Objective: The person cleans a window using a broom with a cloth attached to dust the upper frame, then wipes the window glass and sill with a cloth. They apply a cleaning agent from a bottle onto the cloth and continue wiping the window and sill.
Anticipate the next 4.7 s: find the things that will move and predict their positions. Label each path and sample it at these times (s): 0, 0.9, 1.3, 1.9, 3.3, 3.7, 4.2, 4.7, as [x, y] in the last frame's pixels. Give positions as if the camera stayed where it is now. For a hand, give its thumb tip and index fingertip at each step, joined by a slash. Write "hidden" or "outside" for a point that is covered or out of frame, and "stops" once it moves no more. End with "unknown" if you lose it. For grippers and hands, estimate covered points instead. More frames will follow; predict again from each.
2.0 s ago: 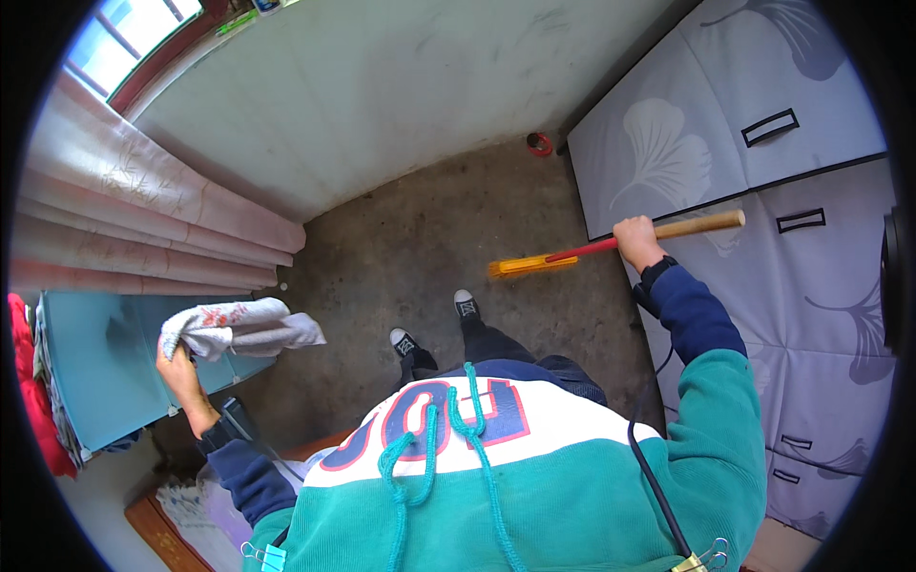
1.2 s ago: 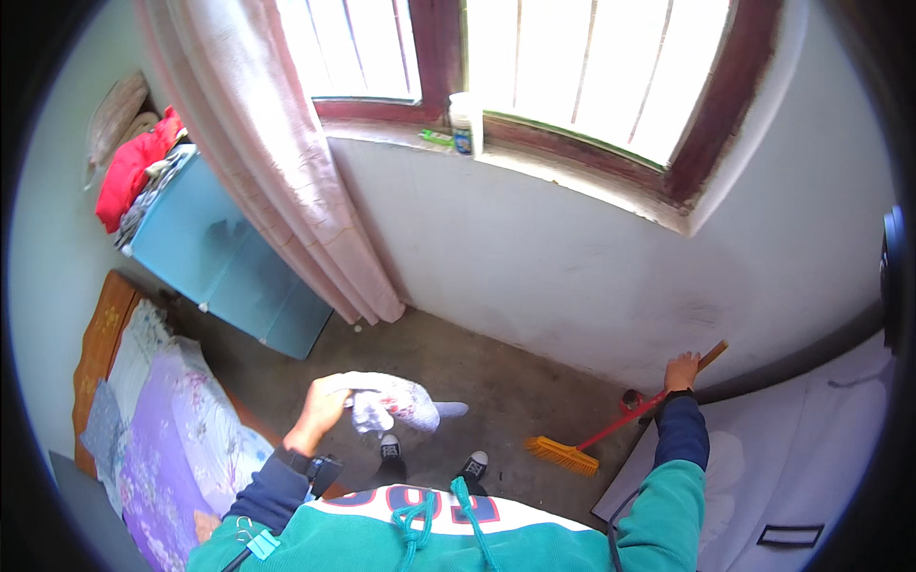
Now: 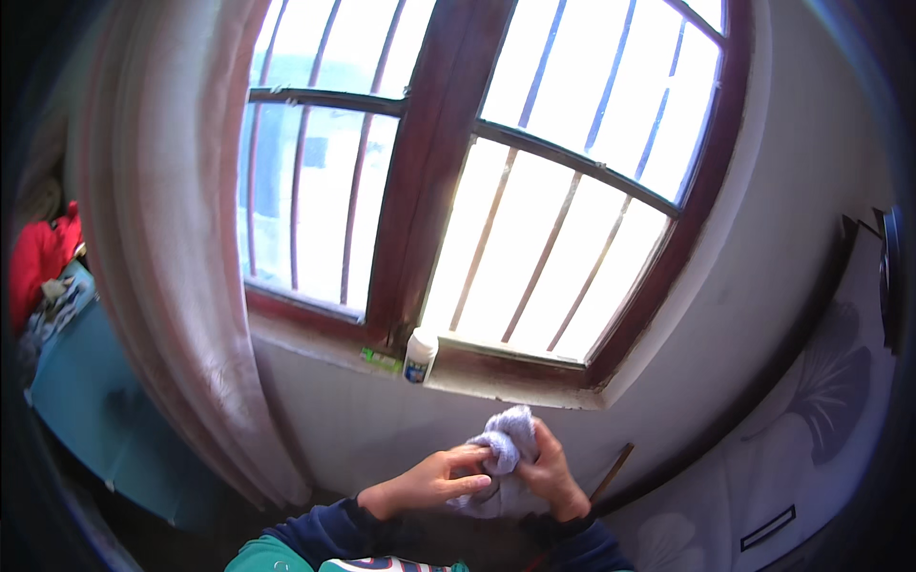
pale lavender towel: [504, 458] [539, 232] [613, 245] [623, 301] [624, 264] [615, 275] [547, 407] [496, 463]
left hand: [485, 483]/[495, 458] [419, 434]/[421, 439] [430, 445]/[430, 451] [424, 456]/[423, 460] [414, 462]/[413, 466] [405, 462]/[405, 465] [484, 415]/[478, 406] [534, 417]/[535, 419]
right hand: [505, 455]/[506, 420] [518, 142]/[509, 124] [590, 169]/[589, 155] [667, 229]/[665, 197] [620, 175]/[612, 171] [645, 208]/[630, 188] [585, 373]/[567, 347] [563, 425]/[558, 410]

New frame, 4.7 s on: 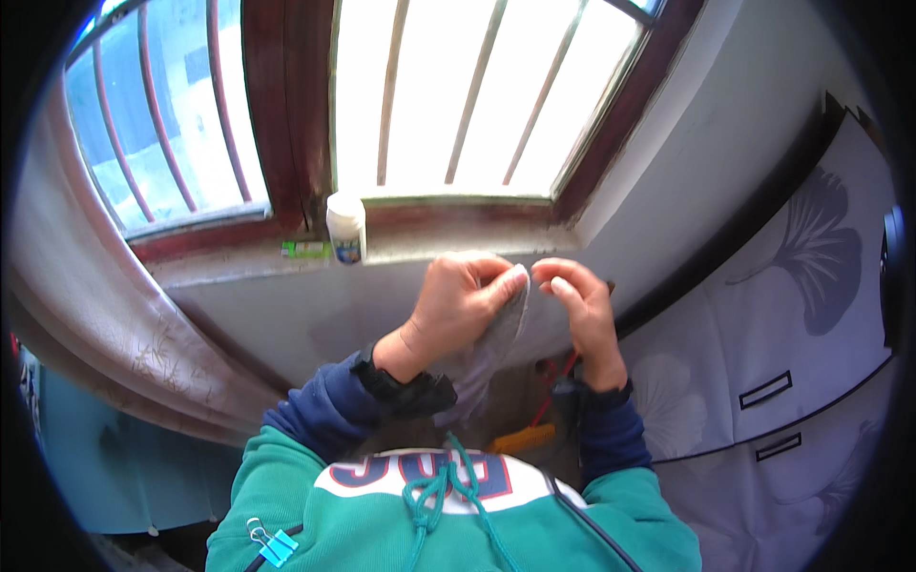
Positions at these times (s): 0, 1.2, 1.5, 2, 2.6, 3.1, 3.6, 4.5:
pale lavender towel: [484, 350] [621, 141] [527, 132] [522, 110] [428, 85] [419, 120] [563, 270] [526, 397]
left hand: [518, 282]/[518, 283] [413, 307]/[416, 313] [411, 309]/[414, 314] [384, 321]/[389, 327] [371, 318]/[377, 323] [342, 304]/[341, 294] [381, 293]/[357, 263] [404, 424]/[402, 427]
right hand: [552, 282]/[542, 264] [642, 11]/[642, 3] outside outside outside outside [666, 132]/[654, 124] [551, 377]/[553, 375]

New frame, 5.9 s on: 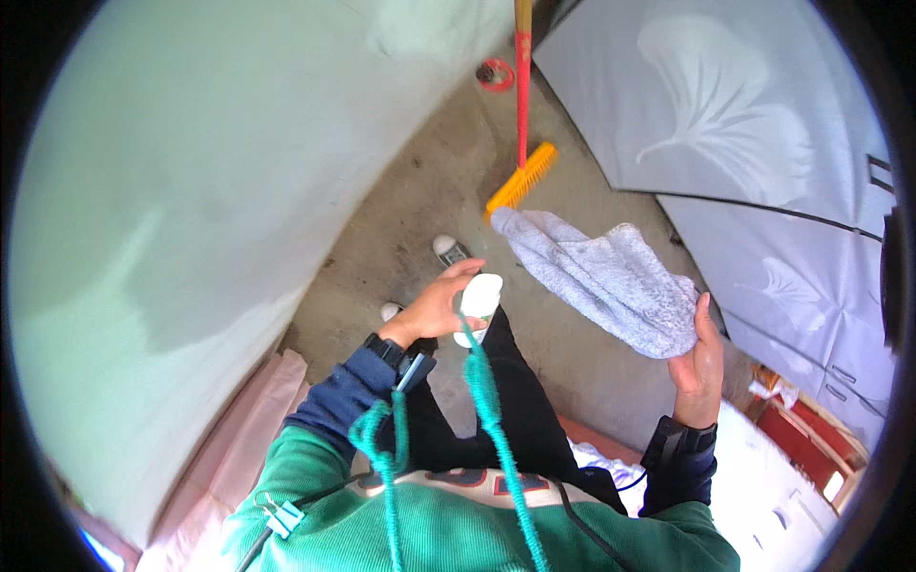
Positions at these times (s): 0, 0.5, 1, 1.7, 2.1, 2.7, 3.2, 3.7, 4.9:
pale lavender towel: [608, 279] [736, 367] [613, 278] [321, 470] outside outside outside outside [338, 566]
white plastic bottle: [478, 307] hidden [412, 351] outside [333, 566] [345, 550] [303, 538] [275, 522] [321, 552]
left hand: [479, 328]/[487, 283] [513, 375]/[541, 289] [438, 484]/[455, 287] [565, 558]/[548, 557] outside/[328, 551] [334, 530]/[304, 562] [310, 531]/[280, 556] [299, 518]/[261, 534] [347, 508]/[294, 495]

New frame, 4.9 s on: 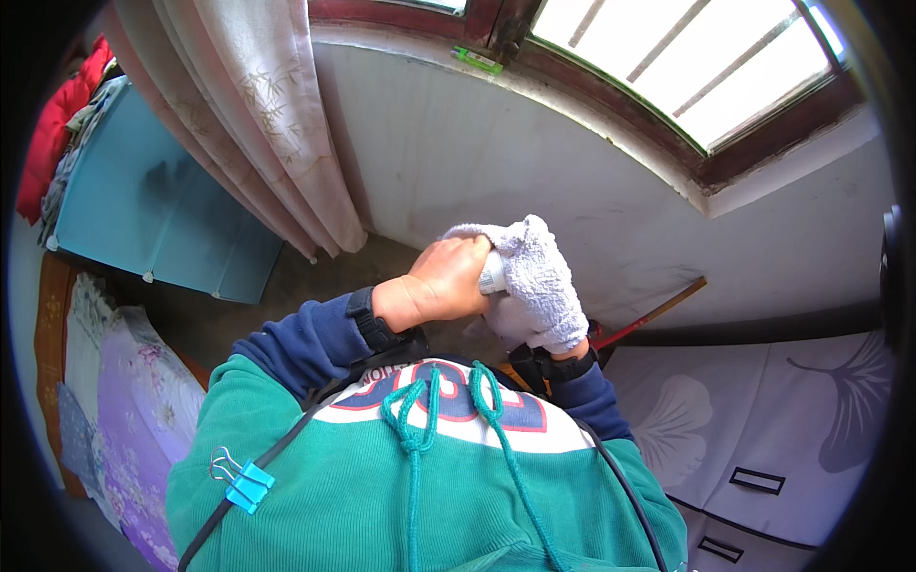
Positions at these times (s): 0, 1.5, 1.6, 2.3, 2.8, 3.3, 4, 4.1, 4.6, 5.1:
pale lavender towel: [535, 283] [529, 273] [524, 266] [486, 301] [383, 276] [379, 241] [430, 240] [435, 247] [450, 274] [501, 266]
white plastic bottle: [491, 272] [510, 243] [505, 235] [502, 230] [177, 172] hidden [55, 140] [60, 134] stops
small green lighter: [478, 60] [478, 60] [478, 60] [478, 60] [478, 60] [478, 60] [478, 60] [478, 60] [485, 67] [496, 93]
left hand: [480, 292]/[482, 253] [516, 230]/[514, 196] [502, 201]/[504, 177] [531, 245]/[509, 183] [298, 163]/[238, 135] [71, 124]/[53, 149] [85, 129]/[69, 137] [151, 124]/[145, 121] [473, 61]/[472, 59] [480, 108]/[478, 95]
right hand: [502, 270]/[493, 241] [531, 218]/[507, 204] [508, 210]/[496, 196] [449, 258]/[452, 240] [355, 292]/[355, 258] [352, 237]/[367, 239] [405, 251]/[412, 238] [403, 257]/[397, 239] [422, 298]/[403, 256] [467, 274]/[471, 258]

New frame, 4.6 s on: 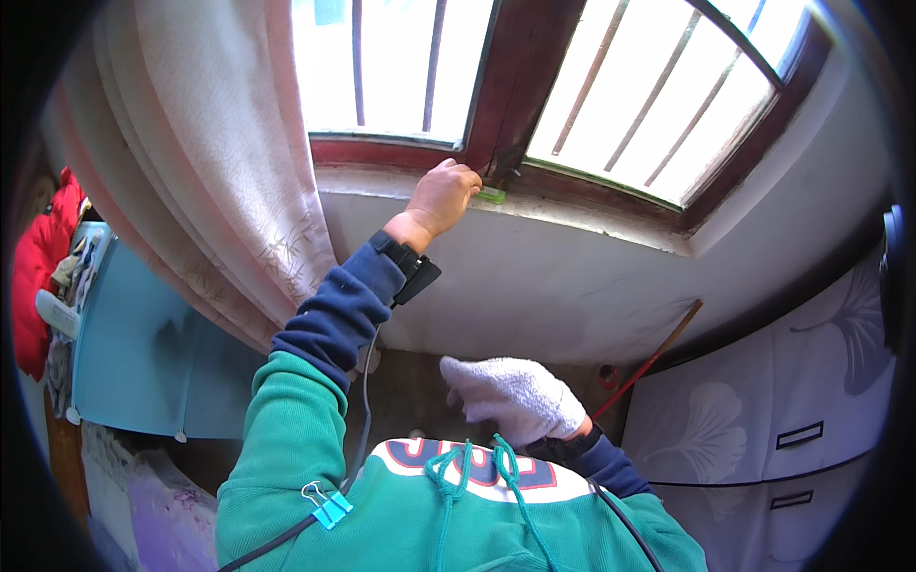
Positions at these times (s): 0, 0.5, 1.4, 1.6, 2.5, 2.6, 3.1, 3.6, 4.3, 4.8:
pale lavender towel: [515, 396] [553, 376] [573, 352] [607, 327] [736, 131] [723, 117] [653, 96] [706, 103] [592, 72] [596, 136]
small green lighter: [485, 193] [502, 217] [478, 305] [494, 310] [524, 265] [519, 262] [507, 250] [514, 243] [471, 235] [468, 250]
left hand: [473, 190]/[471, 187] [491, 236]/[485, 223] [480, 316]/[470, 309] [498, 323]/[493, 316] [528, 272]/[524, 266] [524, 268]/[521, 264] [511, 258]/[507, 255] [518, 253]/[512, 249] [478, 243]/[473, 240] [476, 261]/[469, 257]
right hand: [496, 421]/[472, 394] [529, 391]/[527, 377] [545, 354]/[541, 342] [576, 334]/[575, 297] [727, 84]/[751, 74] [710, 74]/[735, 63] [654, 44]/[681, 26] [687, 55]/[719, 42] [575, 46]/[601, 17] [568, 113]/[589, 77]

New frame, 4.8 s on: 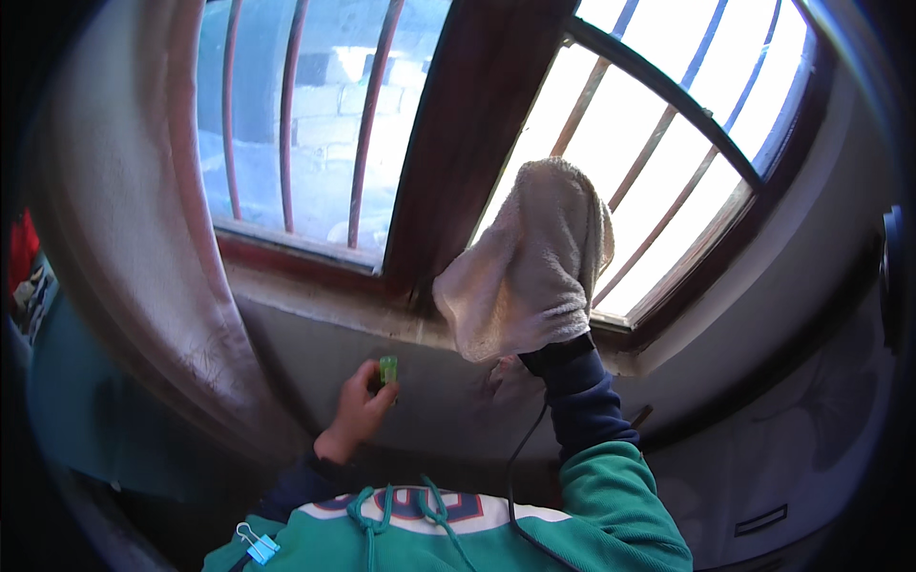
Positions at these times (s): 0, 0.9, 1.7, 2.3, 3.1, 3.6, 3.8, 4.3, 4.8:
pale lavender towel: [532, 265] [558, 366] [577, 369] [579, 391] [619, 384] [574, 376] [592, 377] [555, 371] [525, 368]
small green lighter: [388, 375] [396, 388] [402, 394] [409, 394] [412, 397] [412, 399] [412, 399] [394, 401] [405, 403]
left hand: [397, 386]/[390, 380] [403, 395]/[400, 390] [410, 402]/[405, 396] [417, 402]/[412, 398] [418, 404]/[413, 400] [418, 407]/[413, 403] [419, 409]/[413, 403] [401, 412]/[396, 405] [409, 414]/[403, 409]
right hand: [503, 237]/[533, 192] [536, 342]/[540, 325] [556, 343]/[570, 335] [568, 359]/[563, 356] [611, 346]/[613, 347] [569, 345]/[574, 323] [589, 345]/[598, 328] [549, 343]/[550, 335] [520, 340]/[526, 331]

